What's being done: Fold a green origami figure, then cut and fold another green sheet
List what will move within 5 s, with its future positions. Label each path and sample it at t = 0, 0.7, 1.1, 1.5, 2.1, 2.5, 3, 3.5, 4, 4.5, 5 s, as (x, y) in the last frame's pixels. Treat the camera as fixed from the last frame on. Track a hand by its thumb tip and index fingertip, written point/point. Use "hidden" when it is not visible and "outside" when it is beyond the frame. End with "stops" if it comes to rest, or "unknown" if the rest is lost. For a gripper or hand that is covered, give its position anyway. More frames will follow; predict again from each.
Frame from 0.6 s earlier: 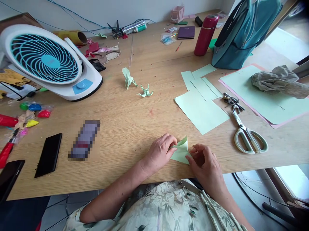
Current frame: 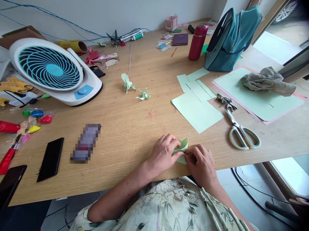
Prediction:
folded light green paper triangle: (182, 150) (181, 148) (182, 148) (184, 149) (188, 151) (190, 151) (192, 154) (193, 162) (189, 160) (189, 152) (193, 155)
left hand: (182, 152)/(181, 148) (186, 148)/(185, 149) (186, 147)/(182, 151) (188, 148)/(182, 152) (192, 151)/(188, 143) (190, 149)/(186, 152) (188, 151)/(185, 155) (189, 157)/(183, 160) (185, 154)/(182, 157) (180, 146)/(174, 147) (187, 150)/(180, 153)
right hand: (187, 153)/(188, 156) (186, 155)/(186, 157) (187, 153)/(189, 160) (189, 154)/(190, 161) (191, 155)/(192, 160) (195, 152)/(195, 157) (193, 153)/(192, 156) (194, 151)/(198, 159) (187, 159)/(189, 162) (193, 150)/(191, 151) (186, 152)/(185, 153)

